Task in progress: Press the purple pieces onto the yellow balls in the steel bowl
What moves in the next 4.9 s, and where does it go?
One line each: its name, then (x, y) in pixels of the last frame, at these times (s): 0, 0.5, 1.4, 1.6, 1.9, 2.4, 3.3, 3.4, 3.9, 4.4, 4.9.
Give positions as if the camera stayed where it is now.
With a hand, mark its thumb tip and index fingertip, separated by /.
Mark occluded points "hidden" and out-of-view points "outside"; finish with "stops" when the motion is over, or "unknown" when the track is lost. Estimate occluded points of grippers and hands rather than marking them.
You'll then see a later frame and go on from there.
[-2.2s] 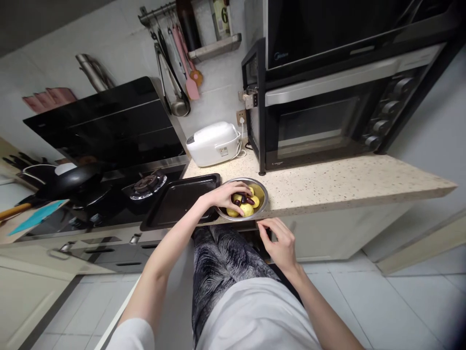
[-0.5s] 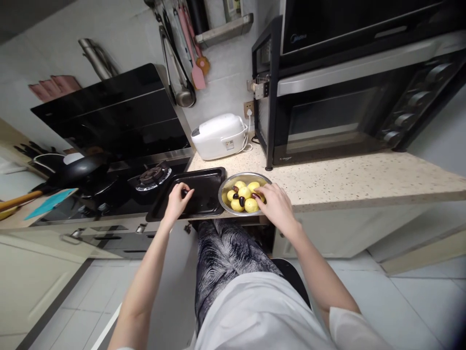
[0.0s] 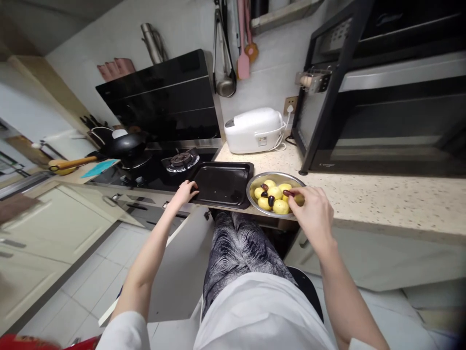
purple piece: (290, 193) (205, 196) (195, 198) (195, 198) (195, 198) (195, 198) hidden hidden hidden hidden hidden
purple piece: (271, 200) (271, 200) (270, 201) (270, 199) (269, 198) (270, 198) (218, 200) (210, 198) (212, 196) hidden hidden
purple pieces: (264, 191) (264, 191) (264, 191) (264, 190) (263, 191) (263, 190) (197, 189) (193, 192) (197, 196) hidden hidden
left hand: (198, 192)/(197, 190) (195, 191)/(199, 190) (260, 196)/(266, 184) (267, 200)/(274, 190) (265, 196)/(267, 195) (264, 195)/(267, 194) (203, 191)/(203, 189) (198, 195)/(197, 193) (200, 197)/(202, 198) (221, 195)/(224, 189) (282, 202)/(281, 185)
right hand: (289, 195)/(285, 194) (204, 196)/(203, 197) (273, 197)/(267, 195) (276, 201)/(273, 197) (272, 200)/(268, 196) (272, 201)/(267, 198) (219, 202)/(213, 200) (212, 201)/(205, 200) (211, 199)/(206, 198) (297, 199)/(297, 188) (298, 202)/(291, 208)

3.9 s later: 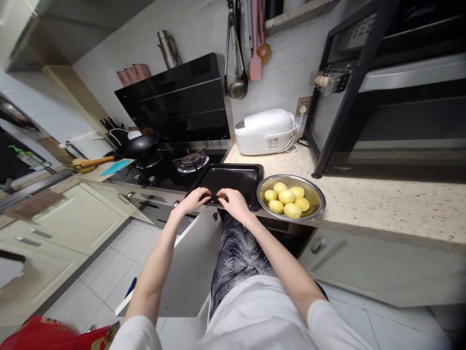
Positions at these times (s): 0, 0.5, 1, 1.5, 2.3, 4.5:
steel bowl: (291, 197) (288, 198) (287, 198) (266, 177) (235, 167) (237, 158)
left hand: (210, 198)/(211, 199) (231, 196)/(234, 190) (294, 206)/(294, 188) (282, 187)/(269, 163) (245, 168)/(233, 156) unknown
right hand: (221, 200)/(216, 199) (311, 203)/(311, 192) (311, 206)/(303, 213) (288, 174)/(286, 176) (246, 163)/(245, 162) (251, 164)/(245, 150)

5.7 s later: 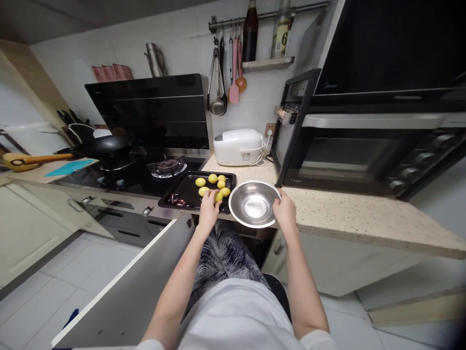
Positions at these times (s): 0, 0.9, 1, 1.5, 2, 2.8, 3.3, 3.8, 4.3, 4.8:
peeled yellow potato: (218, 196) (245, 201) (249, 201) (256, 203) stops
peeled yellow potato: (225, 192) (225, 192) (225, 192) (225, 192) (225, 192) (225, 192) (225, 191) (227, 189) (245, 199) (248, 200)
left hand: (219, 201)/(222, 191) (248, 208)/(251, 198) (251, 208)/(257, 199) (255, 207)/(263, 200) (253, 202)/(262, 198) (256, 202)/(266, 198) (224, 196)/(230, 189) (231, 194)/(228, 182) (247, 206)/(246, 196) (247, 205)/(248, 196)
right hand: (278, 201)/(279, 189) (280, 208)/(276, 202) (275, 218)/(269, 213) (263, 226)/(259, 220) stops

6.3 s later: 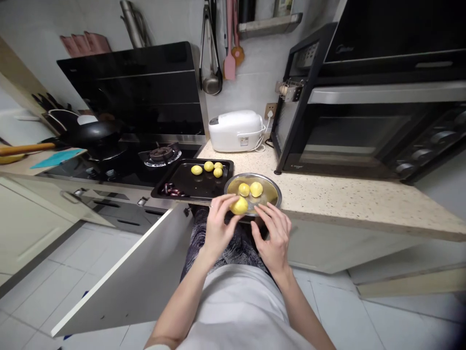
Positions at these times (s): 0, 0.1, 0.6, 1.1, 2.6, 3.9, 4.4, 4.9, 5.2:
peeled yellow potato: (239, 205) (246, 213) (264, 196) (261, 199) (248, 203) stops
left hand: (238, 211)/(239, 199) (244, 219)/(248, 207) (248, 223)/(250, 207) (246, 224)/(250, 208) (196, 177)/(199, 167) (205, 173)/(199, 165) unknown
right hand: (255, 221)/(255, 208) (249, 223)/(252, 207) (263, 199)/(266, 194) (263, 196)/(260, 194) (261, 218)/(252, 215) stops

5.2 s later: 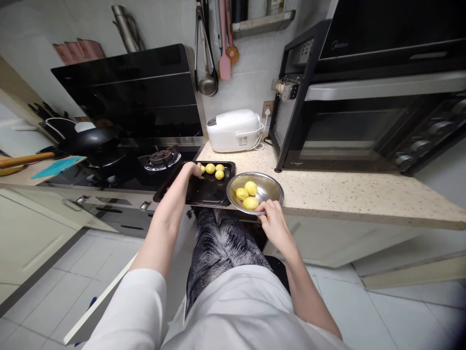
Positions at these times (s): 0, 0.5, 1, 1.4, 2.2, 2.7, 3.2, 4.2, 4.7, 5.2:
peeled yellow potato: (201, 168) (202, 169) (200, 168) (209, 176) (244, 211) (246, 213) (266, 188) (264, 196) stops
left hand: (205, 180)/(201, 168) (209, 172)/(204, 164) (205, 174)/(200, 162) (210, 176)/(209, 167) (244, 229)/(260, 213) (247, 230)/(263, 214) (243, 212)/(251, 205) (244, 220)/(252, 211) (221, 181)/(226, 172) (215, 179)/(221, 174)
right hand: (263, 215)/(258, 215) (263, 215)/(258, 215) (261, 215)/(254, 212) (256, 213)/(257, 208) (250, 218)/(242, 202) (249, 220)/(246, 208) (266, 192)/(266, 184) (267, 197)/(262, 188) (263, 198)/(262, 195) (265, 205)/(262, 205)

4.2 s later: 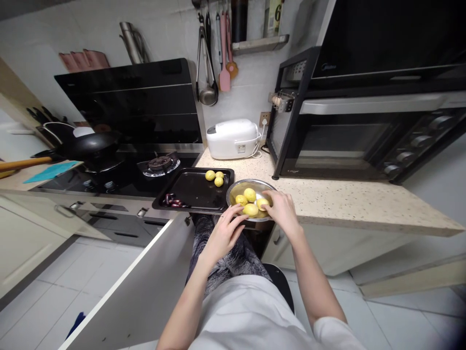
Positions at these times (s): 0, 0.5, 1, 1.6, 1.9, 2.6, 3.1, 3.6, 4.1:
peeled yellow potato: (218, 181) (220, 181) (217, 184) (256, 185) (264, 192) stops
peeled yellow potato: (220, 175) (220, 175) (220, 175) (220, 175) (220, 175) (220, 175) (220, 175) (221, 176) (237, 182)
left hand: (243, 227)/(252, 218) (220, 188)/(225, 179) (214, 185)/(220, 181) (253, 190)/(255, 183) (260, 197)/(264, 191) (247, 189)/(254, 184) (220, 178)/(225, 173) (217, 180)/(224, 177) (237, 186)/(241, 178)
right hand: (265, 204)/(261, 195) (262, 205)/(261, 203) (264, 213)/(261, 212) (262, 218)/(258, 218) stops

